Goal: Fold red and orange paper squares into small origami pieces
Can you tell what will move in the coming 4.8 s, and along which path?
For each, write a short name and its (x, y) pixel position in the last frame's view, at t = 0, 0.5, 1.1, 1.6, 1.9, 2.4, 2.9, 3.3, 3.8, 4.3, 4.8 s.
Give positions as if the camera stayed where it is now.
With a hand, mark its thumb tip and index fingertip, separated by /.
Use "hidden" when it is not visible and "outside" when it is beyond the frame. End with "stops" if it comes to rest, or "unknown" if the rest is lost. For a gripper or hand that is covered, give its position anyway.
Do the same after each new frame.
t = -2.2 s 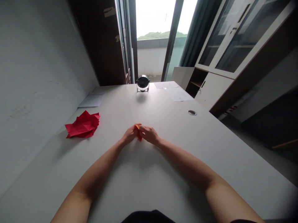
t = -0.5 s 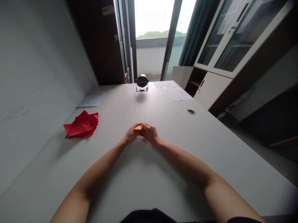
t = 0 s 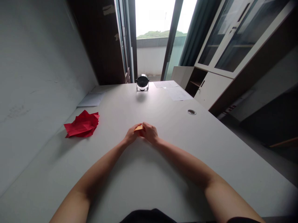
left hand: (141, 129)/(143, 125) (140, 128)/(138, 120) (136, 126)/(138, 123) (135, 128)/(137, 123) (134, 125)/(136, 120) (136, 124)/(138, 125) (135, 124)/(136, 126) (133, 124)/(134, 126) (133, 124)/(134, 126) (137, 126)/(138, 128) (138, 126)/(138, 127)
right hand: (142, 129)/(143, 129) (144, 127)/(143, 125) (142, 126)/(142, 124) (143, 124)/(142, 125) (142, 125)/(141, 123) (143, 124)/(143, 127) (142, 127)/(143, 130) (143, 127)/(141, 125) (140, 130)/(137, 129) (142, 126)/(143, 125) (142, 126)/(141, 126)

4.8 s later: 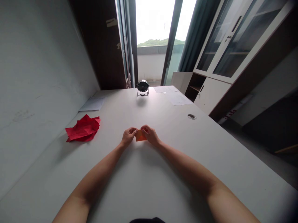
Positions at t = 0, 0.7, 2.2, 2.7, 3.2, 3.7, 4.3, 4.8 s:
orange origami paper: (141, 135) (138, 130) (141, 129) (140, 130) (138, 126) (139, 127) (138, 130) (138, 133)
left hand: (138, 131)/(139, 131) (133, 127)/(134, 128) (137, 129)/(136, 128) (137, 130)/(136, 129) (136, 130)/(135, 128) (136, 128)/(135, 126) (137, 129)/(138, 127) (138, 132)/(138, 131)

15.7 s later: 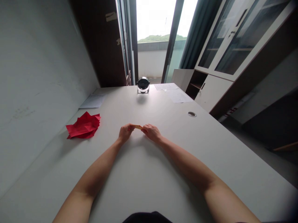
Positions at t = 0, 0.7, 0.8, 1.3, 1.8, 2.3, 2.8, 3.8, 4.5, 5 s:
orange origami paper: (137, 127) (135, 125) (135, 126) (135, 126) (157, 112) (173, 114) (173, 112) (178, 114) stops
creased red paper square: (85, 125) (85, 125) (85, 125) (85, 125) (85, 125) (85, 125) (85, 125) (84, 125) (101, 117) (135, 123)
left hand: (135, 127)/(135, 128) (135, 127)/(136, 128) (135, 127)/(136, 128) (135, 127)/(136, 127) (133, 125)/(135, 127) (133, 126)/(135, 128) (134, 127)/(136, 128) (95, 125)/(92, 122) (111, 121)/(111, 119) (140, 135)/(142, 136)
right hand: (142, 130)/(144, 131) (142, 129)/(144, 133) (141, 129)/(145, 133) (142, 128)/(143, 131) (162, 114)/(161, 117) (177, 115)/(179, 113) (172, 114)/(170, 113) (165, 118)/(164, 118) (165, 118)/(164, 118) (157, 119)/(155, 119)

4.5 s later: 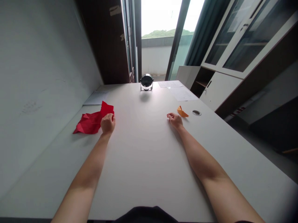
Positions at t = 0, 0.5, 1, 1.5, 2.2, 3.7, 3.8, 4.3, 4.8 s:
creased red paper square: (105, 113) (138, 120) (136, 122) (139, 124) (140, 126) (146, 125) (146, 125) (143, 125) (143, 122)
left hand: (114, 117)/(114, 116) (143, 133)/(145, 134) (139, 132)/(140, 128) (136, 128)/(139, 127) (134, 129)/(134, 123) (139, 131)/(143, 129) (139, 131)/(144, 128) (137, 130)/(141, 126) (139, 132)/(140, 125)
right hand: (169, 116)/(167, 116) (160, 117)/(159, 117) (146, 126)/(144, 126) (146, 127)/(144, 124) (147, 130)/(146, 122) (155, 121)/(155, 115) (154, 122)/(153, 116) (148, 126)/(144, 124) (145, 130)/(142, 124)

